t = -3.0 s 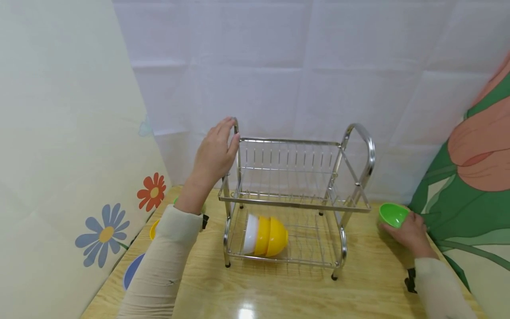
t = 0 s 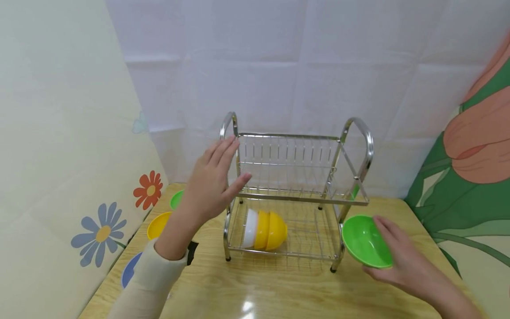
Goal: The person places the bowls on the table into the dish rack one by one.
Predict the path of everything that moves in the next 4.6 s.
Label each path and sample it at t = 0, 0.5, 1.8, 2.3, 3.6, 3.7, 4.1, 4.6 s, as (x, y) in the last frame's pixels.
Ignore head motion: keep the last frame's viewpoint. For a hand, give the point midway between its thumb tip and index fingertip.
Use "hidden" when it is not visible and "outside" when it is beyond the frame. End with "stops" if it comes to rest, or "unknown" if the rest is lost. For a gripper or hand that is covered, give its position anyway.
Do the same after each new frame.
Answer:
green plastic bowl: (367, 241) (345, 243) (303, 239) (298, 239) (290, 230) (290, 230) (293, 230) (297, 231)
left hand: (246, 158) (266, 200) (294, 242) (295, 241) (287, 232) (288, 233) (292, 234) (295, 234)
right hand: (372, 244) (350, 246) (308, 242) (302, 241) (316, 217) (314, 216) (308, 216) (309, 214)

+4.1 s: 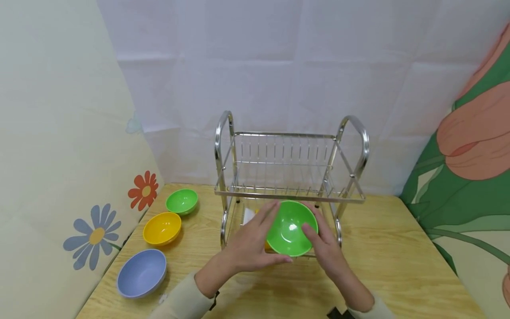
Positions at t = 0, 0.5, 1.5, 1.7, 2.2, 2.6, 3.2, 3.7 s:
green plastic bowl: (291, 229) (294, 229) (306, 228) (308, 228) (306, 228) (300, 230) (292, 233) hidden
left hand: (289, 233) (292, 233) (259, 217) (244, 211) (209, 178) (212, 154) (227, 127) unknown
right hand: (305, 215) (306, 213) (315, 210) (317, 209) (312, 208) (303, 210) (294, 212) unknown

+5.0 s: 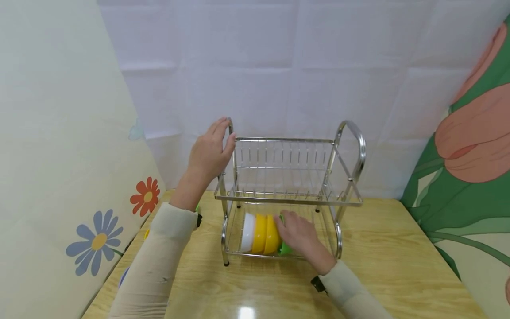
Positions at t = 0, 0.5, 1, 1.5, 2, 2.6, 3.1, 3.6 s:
right hand: (280, 217) (278, 218) (277, 215) (281, 210) (278, 215) (299, 223) (337, 179) unknown

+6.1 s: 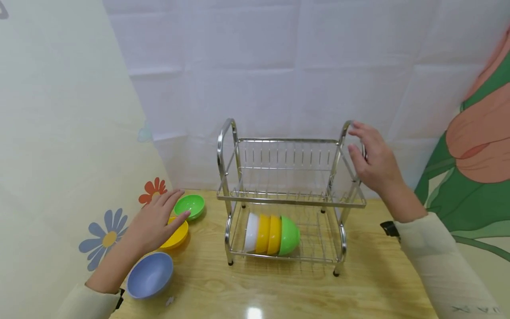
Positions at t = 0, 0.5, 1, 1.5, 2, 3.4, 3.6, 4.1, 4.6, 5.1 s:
blue plastic bowl: (151, 276) (151, 276) (151, 276) (155, 274) (156, 274) (176, 255) (180, 253) (192, 245) (207, 243) (227, 244)
left hand: (187, 204) (170, 245) (152, 266) (153, 280) (154, 279) (175, 259) (179, 256) (192, 248) (208, 245) (228, 247)

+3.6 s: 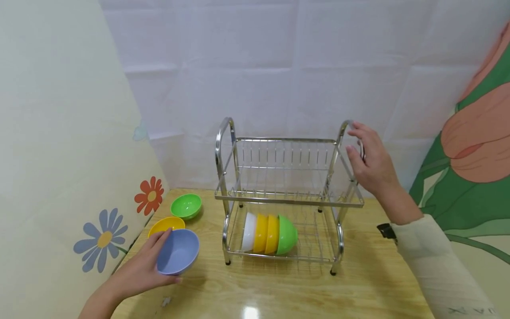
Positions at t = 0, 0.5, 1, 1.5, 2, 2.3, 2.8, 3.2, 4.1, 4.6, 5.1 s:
blue plastic bowl: (178, 253) (190, 244) (205, 242) (225, 243) (243, 242) (248, 241) (256, 239) (261, 240) (277, 243) (283, 243) (300, 237)
left hand: (177, 256) (190, 248) (206, 245) (226, 246) (243, 245) (248, 243) (256, 243) (261, 244) (278, 247) (283, 247) (253, 231)
right hand: (353, 139) (353, 139) (354, 139) (354, 140) (352, 139) (355, 142) (348, 195) (307, 233) (290, 224) (296, 222) (312, 218)

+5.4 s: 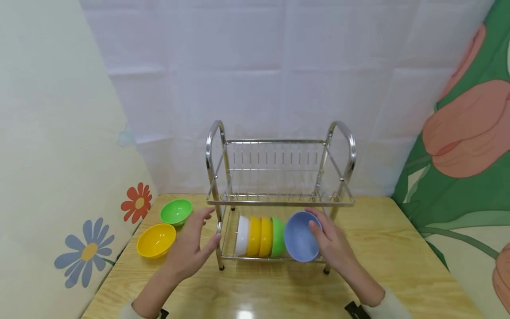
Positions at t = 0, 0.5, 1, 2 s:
left hand: (219, 224) (193, 190) (206, 153) unknown
right hand: (311, 217) (308, 215) (299, 218) unknown

